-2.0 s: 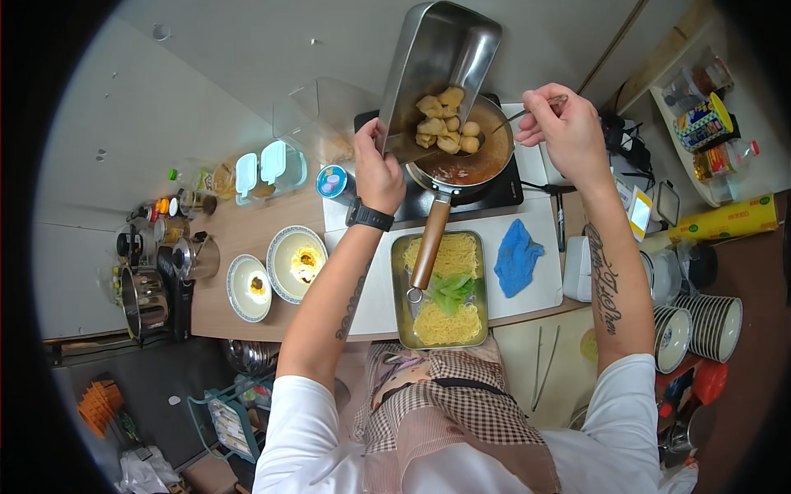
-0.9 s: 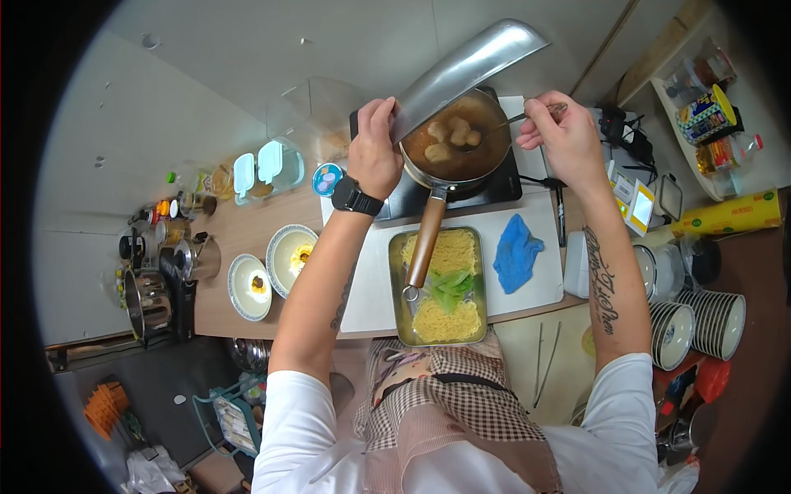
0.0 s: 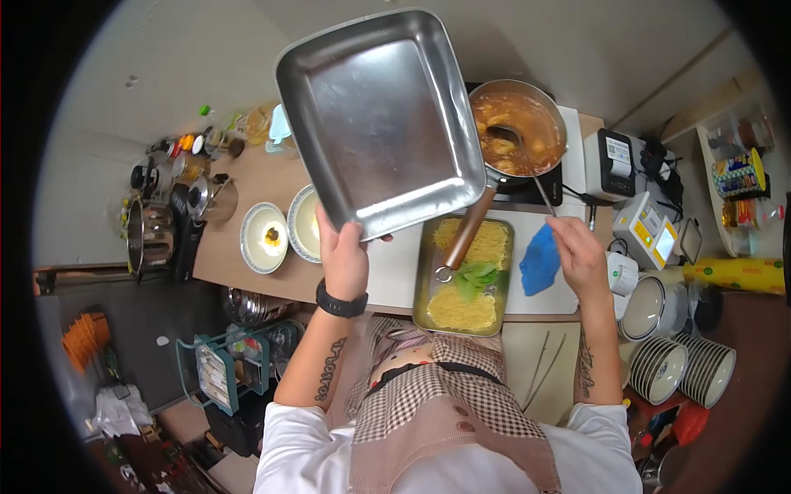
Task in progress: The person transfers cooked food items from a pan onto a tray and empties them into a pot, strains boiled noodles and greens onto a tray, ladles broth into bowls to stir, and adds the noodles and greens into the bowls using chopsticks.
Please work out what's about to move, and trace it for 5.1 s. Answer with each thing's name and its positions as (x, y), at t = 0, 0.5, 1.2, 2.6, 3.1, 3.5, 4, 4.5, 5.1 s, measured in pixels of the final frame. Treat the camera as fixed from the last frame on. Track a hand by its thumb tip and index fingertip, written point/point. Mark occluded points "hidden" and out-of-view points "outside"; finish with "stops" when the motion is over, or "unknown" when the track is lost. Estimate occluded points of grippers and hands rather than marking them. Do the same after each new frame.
rectangular steel tray: (381, 123) (385, 237) outside outside hidden hidden hidden hidden hidden
steel ladle: (531, 170) (540, 194) (540, 194) (540, 194) (540, 194) (540, 194) (540, 194) (540, 194) (547, 154)
bowl with blue patterned rim: (309, 224) (309, 224) (309, 224) (309, 224) (309, 224) (309, 224) (309, 224) (318, 223) (342, 217)
left hand: (358, 224)/(344, 185) (318, 321)/(322, 289) outside outside (362, 493)/(358, 489) (356, 481)/(355, 474) (352, 398)/(348, 382) (319, 259)/(311, 247) (331, 263)/(323, 233)
right hand: (559, 235)/(554, 219) (536, 341)/(551, 328) (348, 480)/(347, 476) outside outside outside/(446, 489) (507, 382)/(522, 361) (546, 222)/(570, 206) (569, 197)/(567, 182)

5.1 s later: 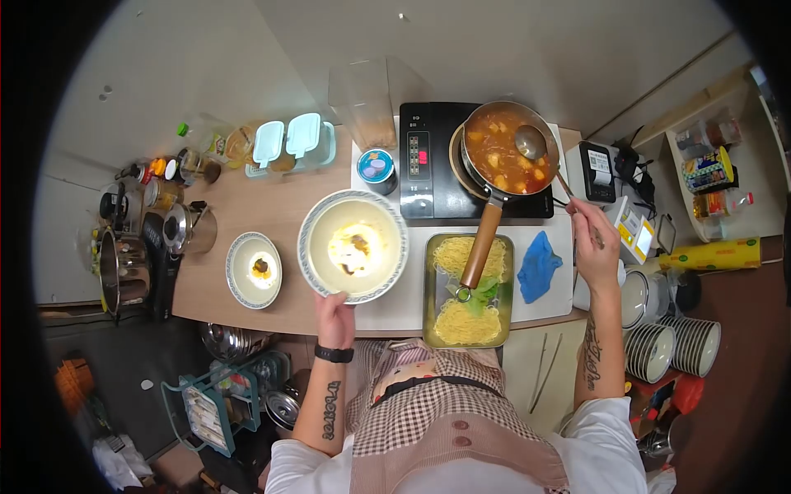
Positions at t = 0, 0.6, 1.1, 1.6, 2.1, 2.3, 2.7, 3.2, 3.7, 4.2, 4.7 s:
steel ladle: (559, 177) (558, 174) (545, 181) (506, 200) (553, 168) (555, 170) (559, 168) (526, 193) (548, 186) (568, 192) (567, 196)
bowl with blue patterned rim: (353, 246) (428, 205) (431, 201) stops
left hand: (343, 294)/(328, 263) (405, 243)/(392, 212) (411, 236)/(397, 207) (407, 236)/(394, 204) stops
right hand: (578, 213)/(575, 200) (593, 186)/(580, 181) (600, 197)/(584, 193) (551, 230)/(540, 219) (574, 206)/(568, 197) (578, 188)/(569, 183) (602, 183)/(590, 181) (580, 210)/(568, 206) (570, 235)/(566, 224) (596, 207)/(585, 203) (607, 208)/(595, 205)

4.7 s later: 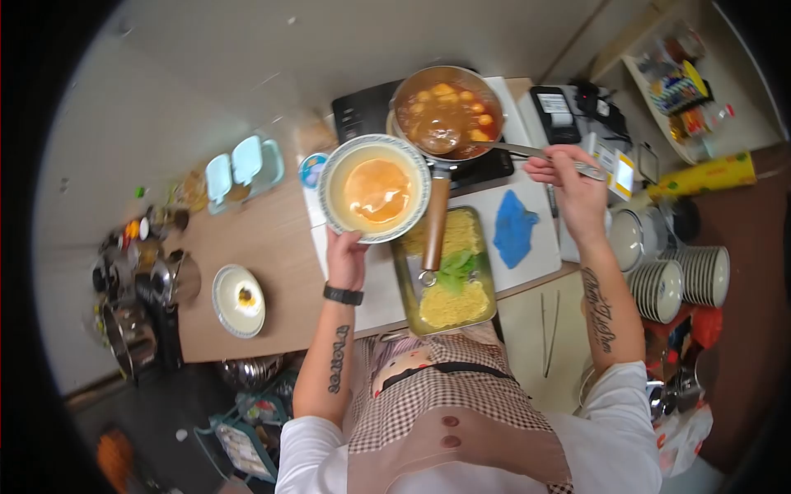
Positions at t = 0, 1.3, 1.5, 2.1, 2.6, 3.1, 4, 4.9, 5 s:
steel ladle: (509, 148) (502, 131) (494, 130) (452, 161) (490, 129) (488, 134) (493, 128) (431, 171) (408, 181)
bowl with blue patterned rim: (373, 189) (371, 189) (371, 190) (369, 190) (369, 189) (369, 190) (367, 191) (357, 204) (348, 213)
left hand: (355, 233)/(344, 206) (356, 232)/(341, 203) (356, 233)/(342, 205) (355, 231)/(340, 202) (356, 231)/(341, 202) (356, 231)/(341, 202) (354, 232)/(340, 203) (347, 247)/(331, 218) (341, 256)/(323, 227)
right hand: (558, 150)/(544, 150) (540, 136)/(528, 135) (547, 132)/(535, 133) (512, 181)/(496, 176) (530, 147)/(520, 141) (551, 136)/(539, 136) (533, 154)/(523, 148) (504, 189)/(489, 184) (486, 211)/(469, 204)

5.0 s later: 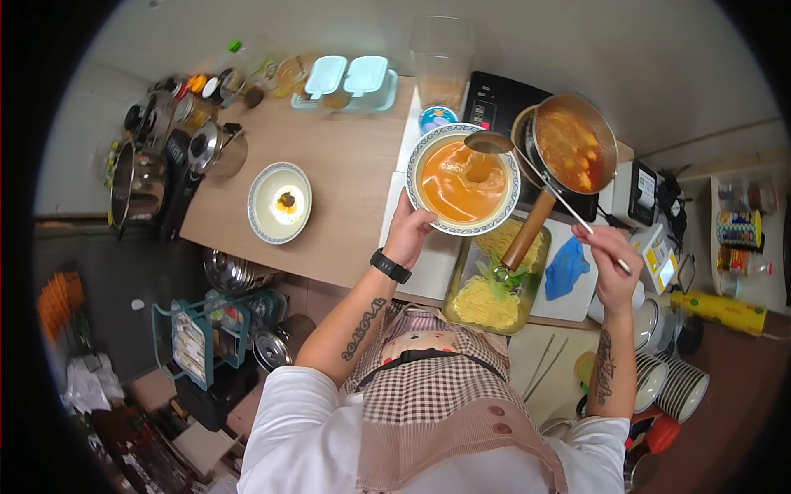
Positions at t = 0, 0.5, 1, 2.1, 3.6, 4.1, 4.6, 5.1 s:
steel ladle: (546, 185) (460, 184) (423, 192) (612, 182) (602, 179) (612, 180) (604, 186) (606, 177)
bowl with blue patterned rim: (463, 179) (371, 182) (347, 173) (365, 172) stops
bowl with blue patterned rim: (279, 203) (279, 203) (279, 203) (422, 193) (488, 169) stops
left hand: (431, 214)/(423, 178) (364, 222)/(351, 194) (339, 210)/(334, 197) (385, 238)/(379, 202) (456, 195)/(448, 167) stops
right hand: (594, 245)/(587, 234) (527, 242)/(515, 230) (481, 240)/(473, 229) (634, 215)/(625, 205) (623, 238)/(618, 226) (644, 205)/(634, 198) (653, 219)/(640, 211) (628, 232)/(621, 222)

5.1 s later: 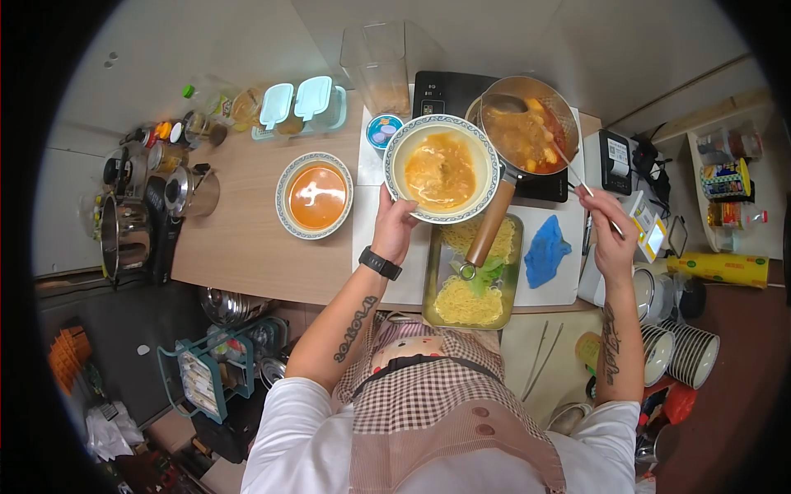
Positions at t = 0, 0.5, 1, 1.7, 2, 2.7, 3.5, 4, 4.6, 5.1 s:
steel ladle: (560, 153) (573, 155) (572, 148) (578, 149) (579, 153) (551, 157) (579, 156) (577, 154) (543, 164) (578, 153)
right hand: (594, 206)/(584, 197) (613, 176)/(600, 169) (604, 180)/(595, 171) (607, 176)/(597, 170) (615, 169)/(603, 165) (607, 188)/(592, 180) (609, 176)/(597, 170) (629, 177)/(615, 172) (599, 214)/(586, 204) (607, 175)/(596, 169)

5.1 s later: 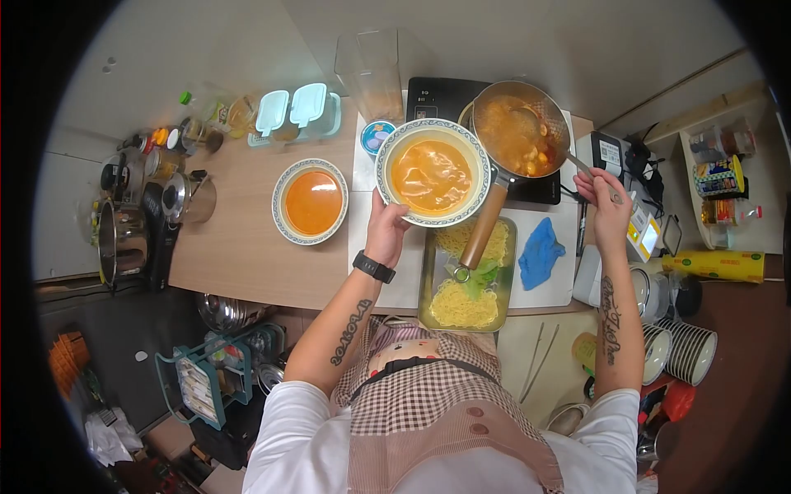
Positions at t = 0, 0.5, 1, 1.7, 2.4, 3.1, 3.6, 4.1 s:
steel ladle: (569, 156) (570, 155) (551, 159) (559, 149) (538, 180) stops
saucepan with wooden handle: (520, 131) (520, 131) (520, 131) (520, 131) (515, 134) (451, 140) (460, 139) (492, 144)
bowl with blue patterned rim: (433, 173) (434, 173) (436, 172) (413, 179) (298, 240) (249, 240) (247, 238) (247, 233)
left hand: (403, 205)/(394, 177) (405, 206)/(396, 177) (406, 203)/(397, 176) (385, 216)/(372, 186) (281, 286)/(276, 260) (225, 280)/(224, 260) (231, 272)/(231, 259) (241, 265)/(242, 252)
right hand: (598, 176)/(587, 171) (610, 169)/(599, 164) (617, 179)/(601, 174) (592, 203)/(584, 192) (437, 243)/(437, 219) (436, 197)/(433, 193) (485, 234)/(480, 222) (505, 239)/(504, 222)

